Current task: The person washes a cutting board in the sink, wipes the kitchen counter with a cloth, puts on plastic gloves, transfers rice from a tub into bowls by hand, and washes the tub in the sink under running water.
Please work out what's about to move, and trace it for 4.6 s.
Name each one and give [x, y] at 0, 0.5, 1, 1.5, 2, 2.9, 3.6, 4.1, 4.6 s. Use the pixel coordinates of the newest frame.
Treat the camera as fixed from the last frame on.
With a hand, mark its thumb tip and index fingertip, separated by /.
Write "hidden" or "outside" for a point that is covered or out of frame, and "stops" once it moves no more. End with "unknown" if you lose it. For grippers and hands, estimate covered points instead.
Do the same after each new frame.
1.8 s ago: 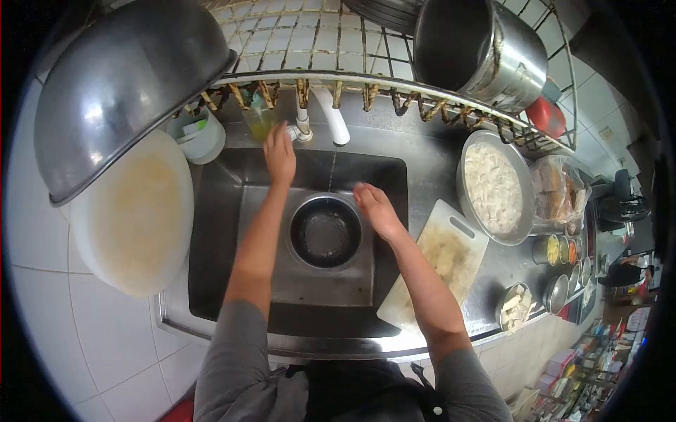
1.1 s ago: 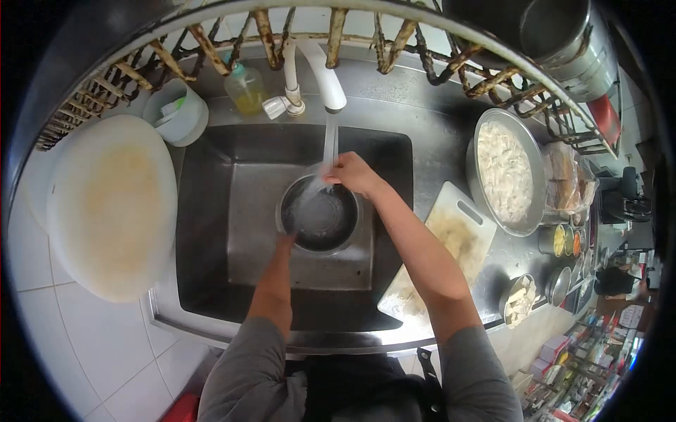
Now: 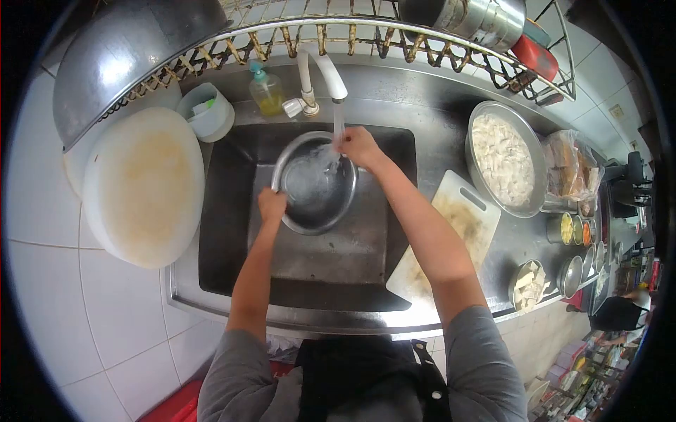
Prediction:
large steel mixing bowl: [315, 183] [333, 202] [308, 244] stops
white faucet handle: [294, 107] [294, 107] [294, 107] [294, 107] [294, 107] [293, 107] [298, 108] [315, 111] [315, 111]
stained rectangular cutting board: [450, 234] [450, 234] [448, 243] [405, 215] [330, 180] [360, 201] [413, 209] [499, 261] [530, 321]
left hand: [281, 194]/[274, 188] [296, 217]/[292, 219] [297, 210]/[271, 201] [357, 179]/[368, 186] [281, 166]/[283, 159] [289, 115]/[290, 119] [298, 117]/[286, 101] [326, 219]/[326, 218] [351, 240]/[351, 241]
right hand: [337, 145]/[338, 147] [357, 156]/[355, 152] [400, 259]/[440, 244] [392, 262]/[397, 233] [328, 127]/[330, 127] [389, 182]/[391, 194] [450, 234]/[447, 227] [529, 325]/[532, 310] [556, 373]/[558, 366]

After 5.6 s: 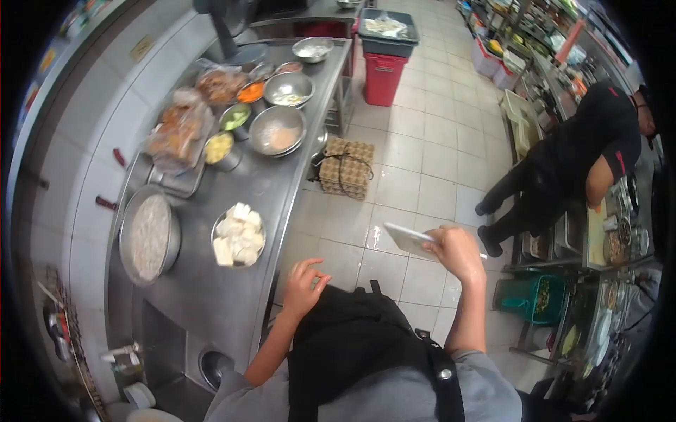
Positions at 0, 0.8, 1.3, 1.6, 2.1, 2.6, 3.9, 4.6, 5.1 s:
stained rectangular cutting board: [417, 242] [458, 253] [474, 151] [485, 100] [472, 43] [458, 6] outside outside outside
left hand: [328, 277]/[321, 276] [420, 88]/[417, 88] [383, 132]/[378, 138] [409, 86]/[406, 89] [437, 17]/[436, 19] outside/[419, 1] outside outside outside
right hand: [426, 245]/[430, 239] [446, 257]/[447, 265] [477, 152]/[478, 158] [489, 112]/[491, 114] [479, 80]/[480, 83] [462, 9]/[464, 10] outside outside outside

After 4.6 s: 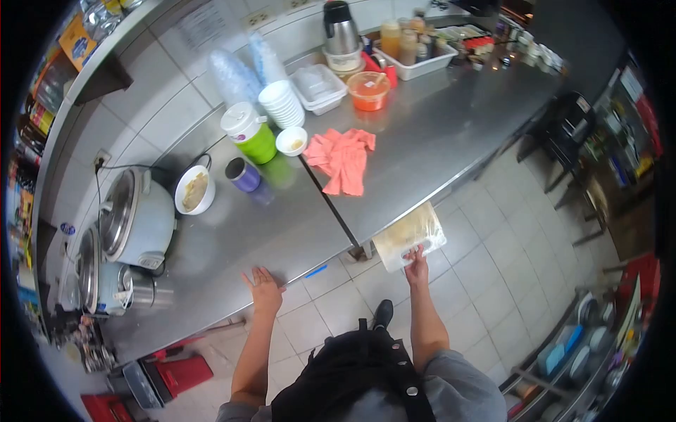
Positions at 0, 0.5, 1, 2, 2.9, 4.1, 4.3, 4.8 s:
stained rectangular cutting board: [409, 234] [417, 215] hidden hidden [382, 192] hidden hidden hidden
pink cleaning cloth: [341, 158] [341, 158] [341, 158] [352, 156] hidden [348, 167] [375, 181] [395, 142]
left hand: [282, 289]/[261, 268] [282, 289]/[259, 267] [282, 289]/[262, 269] [368, 170]/[364, 152] [366, 177]/[365, 161] [353, 171]/[350, 171] [372, 179]/[372, 179] [346, 214]/[343, 198]
right hand: [422, 248]/[417, 243] [401, 217]/[398, 213] [392, 208]/[385, 206] [383, 215]/[383, 209] [381, 214]/[379, 202] [449, 214]/[450, 212] [447, 201]/[442, 194] [396, 134]/[411, 118]

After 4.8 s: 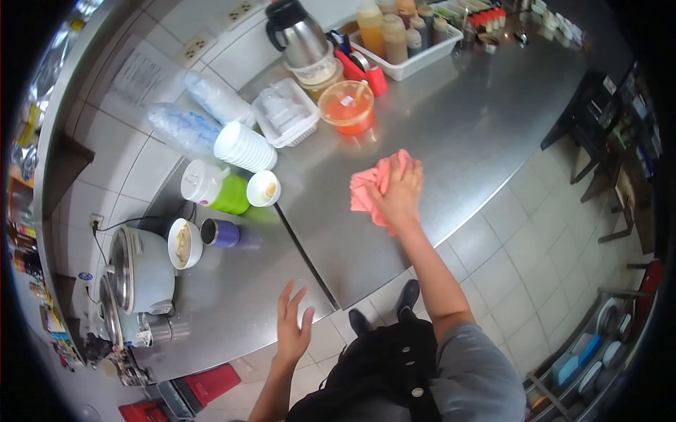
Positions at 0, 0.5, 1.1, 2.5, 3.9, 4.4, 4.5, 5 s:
pink cleaning cloth: [380, 190] [295, 255] [282, 279] [282, 279] hidden hidden [279, 276] [217, 296]
purple tumbler: [220, 233] [220, 233] [220, 233] [197, 255] [85, 351] [131, 338] [162, 288] [325, 202]
left hand: [310, 310]/[305, 291] [281, 362]/[277, 354] [188, 359]/[182, 346] [233, 370]/[236, 370] [252, 346]/[245, 339] [293, 291]/[292, 273] [294, 286]/[290, 270] [215, 304]/[210, 295]
right hand: [381, 178]/[400, 154] [291, 244]/[293, 231] [192, 344]/[190, 311] [194, 271]/[184, 244] [80, 367]/[70, 361] [111, 322]/[90, 290] [152, 317]/[128, 261] [308, 220]/[323, 191]

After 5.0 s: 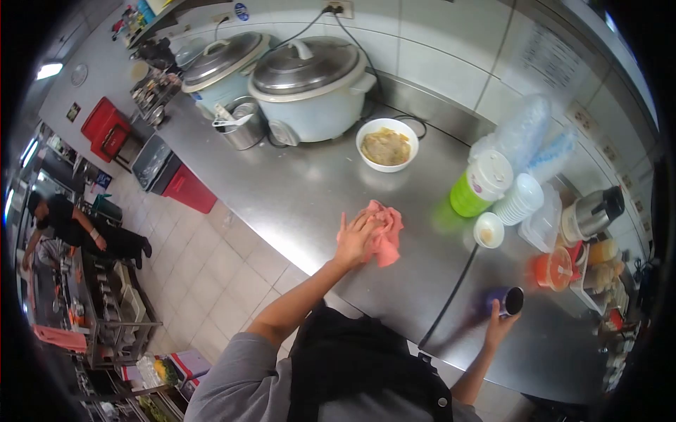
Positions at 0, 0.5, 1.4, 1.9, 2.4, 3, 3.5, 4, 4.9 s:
pink cleaning cloth: [378, 232] [341, 243] [305, 187] [287, 157] [255, 171] [171, 167] [212, 134] stops
left hand: [370, 234]/[379, 225] [319, 276]/[315, 232] [231, 239]/[234, 235] [202, 264]/[206, 262] [167, 230]/[171, 228] [169, 227]/[172, 226] [183, 234]/[186, 237] [189, 246]/[185, 244] [166, 205]/[168, 201]
right hand: [498, 302]/[516, 300] [344, 237]/[337, 230] [294, 172]/[297, 155] [264, 153]/[269, 141] [234, 157]/[233, 147] [162, 158]/[154, 153] [160, 176]/[161, 175] [218, 224]/[220, 224] [150, 189]/[152, 192]

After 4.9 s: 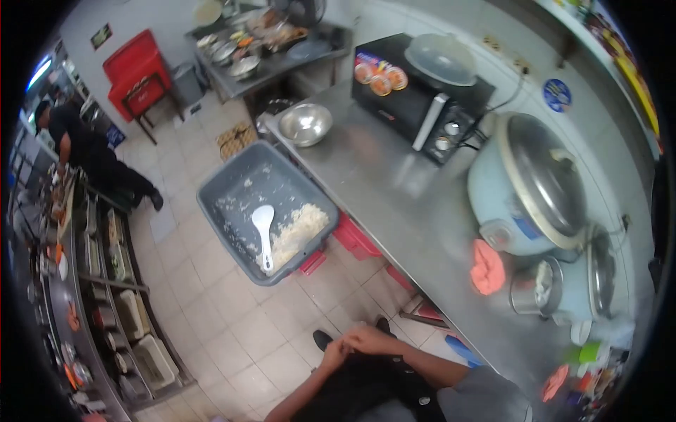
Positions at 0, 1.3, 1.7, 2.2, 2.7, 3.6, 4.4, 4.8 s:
clear plastic glove: hidden [429, 179] [456, 198] [454, 195] [454, 195] [454, 195] [464, 253] [461, 284]
clear plastic glove: hidden hidden hidden hidden hidden [299, 248] [354, 228] [292, 205]
steel rice cooker lid: [547, 174] [570, 167] [539, 181] [547, 173] stops
small steel bowl: [305, 124] [305, 124] [305, 124] [305, 124] [301, 131] [263, 177] stops
left hand: [351, 347]/[349, 335] [407, 166]/[409, 159] [447, 205]/[455, 187] [436, 189]/[441, 171] [294, 144]/[297, 149] [289, 197]/[289, 198] [392, 225]/[393, 215] [361, 219]/[356, 199]
right hand: [348, 341]/[348, 343] [602, 155]/[604, 155] [569, 155]/[568, 156] [566, 146]/[570, 128] [442, 203]/[442, 191] [408, 202]/[412, 193] [471, 259]/[472, 244] [474, 287]/[476, 274]

